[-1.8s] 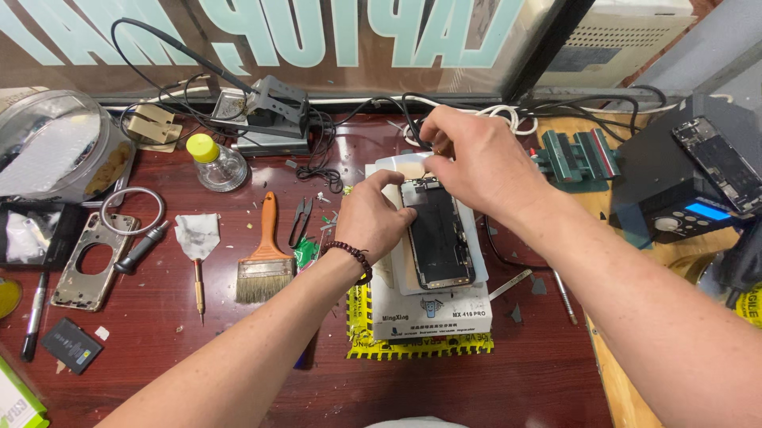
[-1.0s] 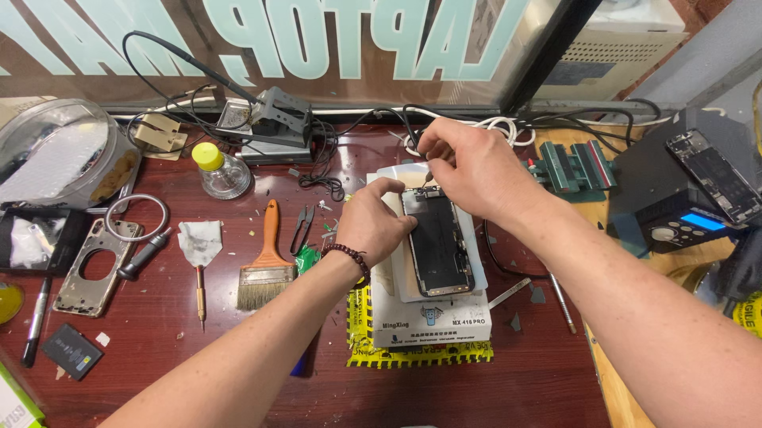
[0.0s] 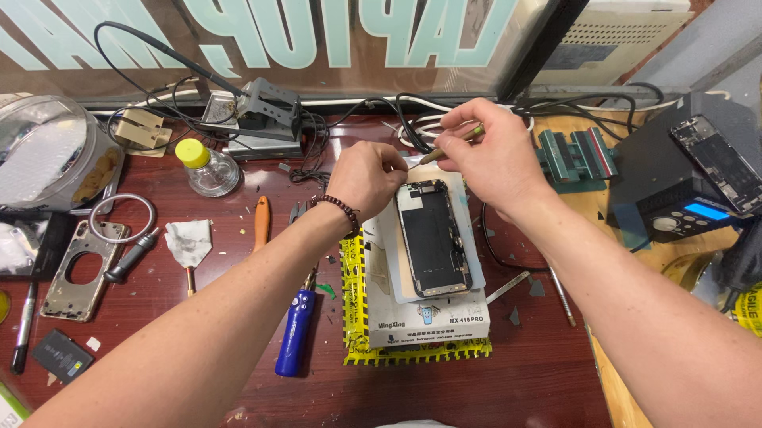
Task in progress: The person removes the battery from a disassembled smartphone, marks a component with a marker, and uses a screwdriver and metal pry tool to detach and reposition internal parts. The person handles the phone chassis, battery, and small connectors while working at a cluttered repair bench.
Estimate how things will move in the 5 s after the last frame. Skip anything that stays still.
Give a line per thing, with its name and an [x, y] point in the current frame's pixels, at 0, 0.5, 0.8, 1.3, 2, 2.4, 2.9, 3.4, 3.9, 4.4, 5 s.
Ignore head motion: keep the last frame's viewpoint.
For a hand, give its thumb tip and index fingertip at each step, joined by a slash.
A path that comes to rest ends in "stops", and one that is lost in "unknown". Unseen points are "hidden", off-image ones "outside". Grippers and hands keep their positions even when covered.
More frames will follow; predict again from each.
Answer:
brass precision screwdriver: [450, 145] [474, 150] [475, 153] [473, 156] [480, 163] [479, 164] [478, 163] [463, 152] [451, 160] [450, 161] [433, 167]
left hand: [401, 176]/[402, 170] [398, 173]/[403, 168] [392, 182]/[390, 174] [399, 203]/[392, 183] stops
right hand: [438, 140]/[440, 128] [465, 141]/[467, 129] [465, 145]/[468, 130] [464, 148]/[467, 133] [475, 155]/[472, 137] [472, 155]/[470, 137] [471, 154]/[471, 136] [450, 143]/[452, 126] [441, 153]/[440, 132] [442, 153]/[440, 133] [422, 161]/[420, 147]

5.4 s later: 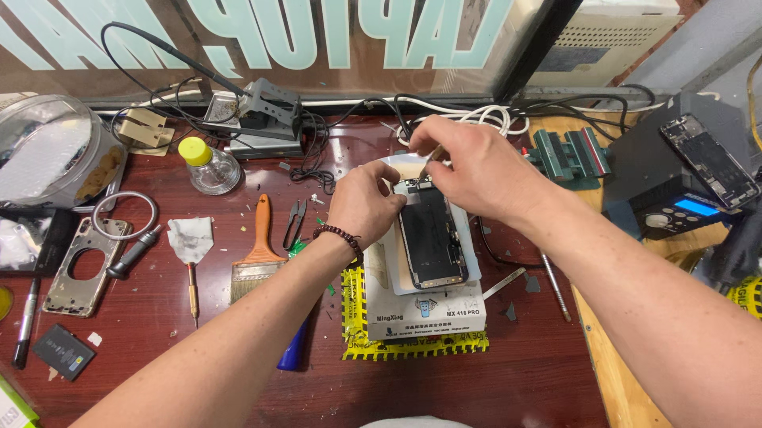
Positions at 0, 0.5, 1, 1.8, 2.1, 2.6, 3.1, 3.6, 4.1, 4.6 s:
brass precision screwdriver: [431, 159] [426, 157] [427, 157] [440, 140] [449, 140] [479, 147] [474, 161] [455, 165] stops
left hand: [400, 200]/[393, 181] [400, 199]/[395, 181] [402, 200]/[394, 182] [400, 173]/[397, 162] [395, 172]/[397, 168] [401, 169]/[400, 159] [430, 211]/[423, 203] [428, 210]/[423, 205] [434, 213]/[432, 189] [436, 218]/[434, 203]
right hand: [422, 161]/[422, 142] [419, 151]/[418, 138] [423, 153]/[413, 142] [433, 136]/[426, 121] [442, 137]/[437, 121] [475, 141]/[470, 122] [472, 155]/[465, 135] [447, 152]/[462, 147] [451, 152]/[449, 145] [448, 153]/[442, 144]

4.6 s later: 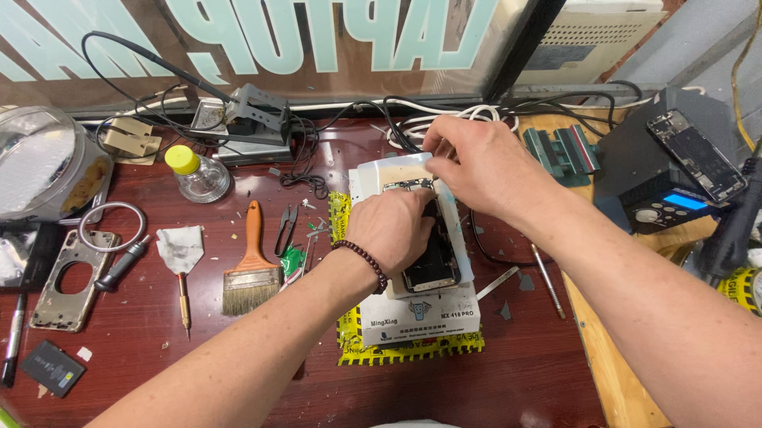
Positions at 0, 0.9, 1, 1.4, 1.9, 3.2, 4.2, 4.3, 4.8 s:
brass precision screwdriver: [443, 164] [462, 147] [461, 145] [455, 136] [471, 146] hidden hidden hidden hidden
left hand: [428, 221]/[426, 205] [420, 198]/[413, 186] [410, 186]/[401, 173] [387, 168]/[389, 162] [387, 172]/[386, 167] [390, 191]/[393, 171] [392, 186]/[399, 180] [392, 187]/[398, 179] [398, 197]/[396, 187]
right hand: [437, 155]/[431, 146] [455, 142]/[451, 127] [451, 139]/[448, 123] [443, 130]/[445, 112] [465, 139]/[463, 119] [425, 192]/[423, 174] [423, 194]/[414, 178] [423, 194]/[415, 180] [419, 199]/[416, 182]

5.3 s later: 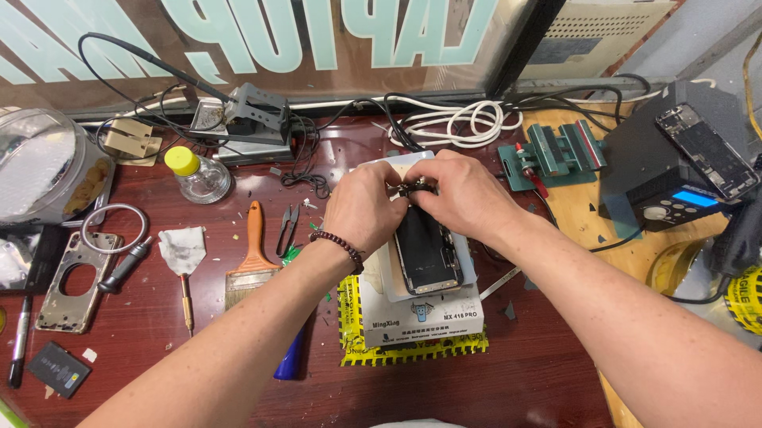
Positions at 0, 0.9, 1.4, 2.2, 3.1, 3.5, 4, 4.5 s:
flat metal pry tool: [500, 283] [498, 283] [488, 283] [495, 131] [452, 124] [458, 138] [435, 150] [433, 152]
left hand: [401, 199]/[394, 184] [393, 199]/[392, 189] [281, 244]/[280, 241] [411, 201]/[399, 170] [415, 202]/[403, 184] [407, 199]/[403, 193] [404, 198]/[398, 193] [403, 200]/[396, 194]
right hand: [419, 195]/[411, 180] [513, 260]/[504, 257] [516, 278]/[500, 263] [479, 144]/[477, 143] [465, 118]/[455, 111] [441, 139]/[423, 138] [418, 161]/[415, 162] [415, 162]/[412, 163]

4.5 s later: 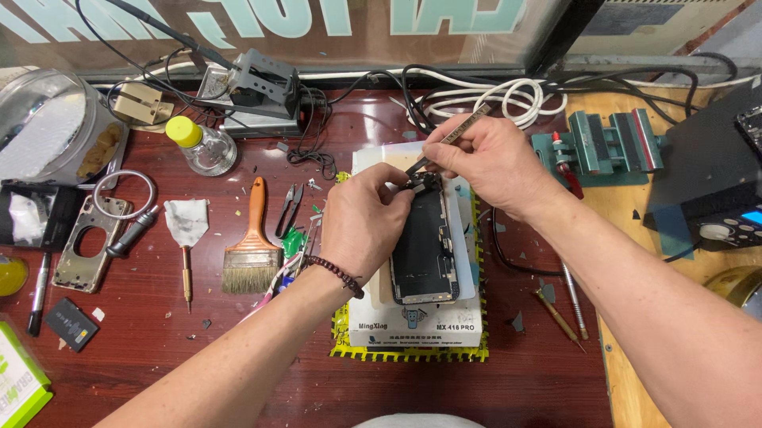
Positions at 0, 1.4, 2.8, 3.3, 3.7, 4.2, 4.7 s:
black phone screen assembly: [421, 239] [421, 239] [422, 236] [423, 226] [421, 227] [324, 231] [146, 305]
flat metal pry tool: [448, 140] [480, 114] [500, 186] [503, 188] [508, 187] [477, 142] [306, 175]
small black earpiece flex cable: [423, 181] [418, 182] [454, 199] [454, 196] [459, 192] [416, 145] [254, 189]
left hand: [409, 192]/[403, 184] [410, 197]/[399, 176] [391, 203]/[394, 201] [401, 211]/[402, 200] [400, 211]/[398, 202] [307, 208]/[314, 194] [132, 282]/[147, 274]
right hand: [427, 149]/[425, 150] [458, 122]/[450, 119] [468, 208]/[469, 207] [466, 204]/[465, 205] [471, 198]/[468, 203] [436, 163]/[434, 169] [275, 200]/[283, 201]

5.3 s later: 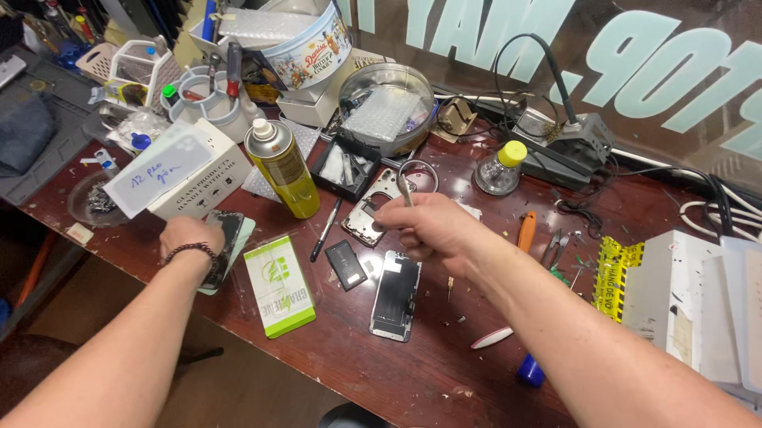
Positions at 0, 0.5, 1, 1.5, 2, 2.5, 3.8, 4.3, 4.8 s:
black phone screen assembly: [221, 250] [223, 243] [280, 232] [723, 324] [714, 333] [744, 345] stops
flat metal pry tool: [407, 197] [418, 192] [502, 203] outside outside outside outside outside outside
small black earpiece flex cable: [370, 208] [382, 203] [458, 207] outside outside [755, 294] [746, 284] outside outside
left hand: [220, 214]/[203, 220] [226, 231]/[202, 222] [276, 213]/[272, 208] [678, 291]/[672, 282] [674, 303]/[653, 275] [751, 307]/[731, 315] [710, 285]/[698, 279] [751, 286]/[741, 288] [736, 286]/[725, 288]
right hand: [378, 218]/[380, 217] [391, 215]/[396, 215] [465, 219]/[469, 219] outside outside outside outside outside outside

